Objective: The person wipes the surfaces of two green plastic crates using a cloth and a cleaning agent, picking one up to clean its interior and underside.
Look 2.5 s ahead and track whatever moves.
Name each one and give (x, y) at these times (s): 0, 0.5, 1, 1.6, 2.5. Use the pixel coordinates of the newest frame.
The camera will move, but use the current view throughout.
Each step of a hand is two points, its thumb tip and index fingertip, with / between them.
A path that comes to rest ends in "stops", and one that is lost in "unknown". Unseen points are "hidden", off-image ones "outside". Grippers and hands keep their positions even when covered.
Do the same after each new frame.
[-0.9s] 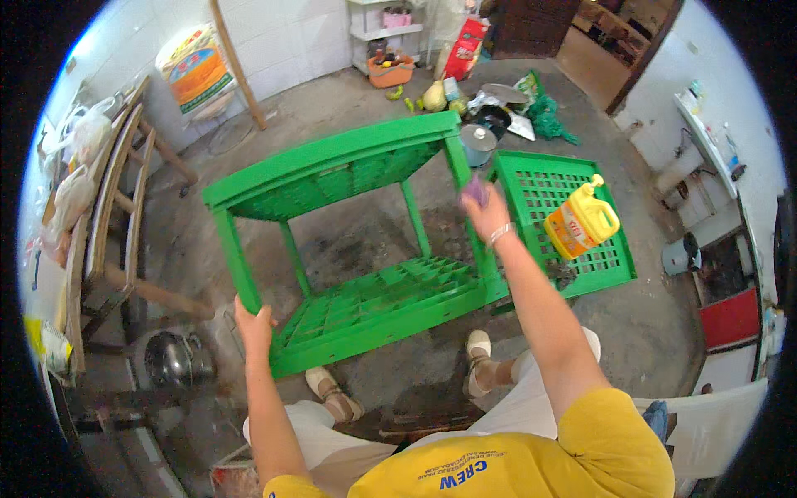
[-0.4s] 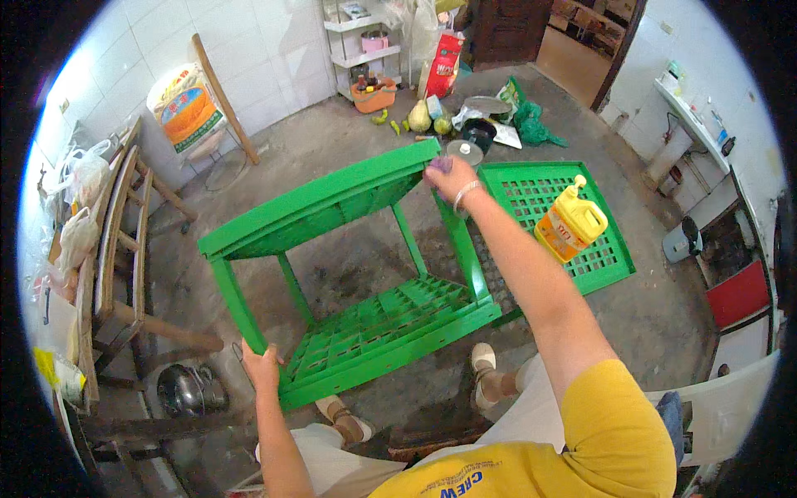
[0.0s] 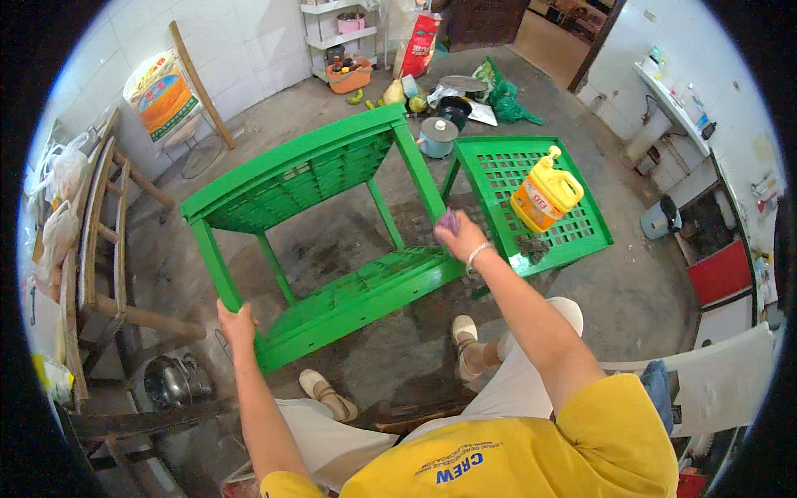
large green plastic crate rack: (326, 239) (327, 241) (333, 247) (336, 256) (327, 232)
purple cloth: (448, 224) (488, 243) (384, 154) (429, 276) (286, 291)
left hand: (246, 306)/(233, 297) (252, 305)/(240, 296) (254, 306)/(242, 296) (263, 314)/(246, 306) (259, 285)/(248, 279)
right hand: (434, 227)/(448, 217) (518, 212)/(486, 215) (411, 176)/(394, 170) (431, 273)/(433, 264) (278, 284)/(281, 281)

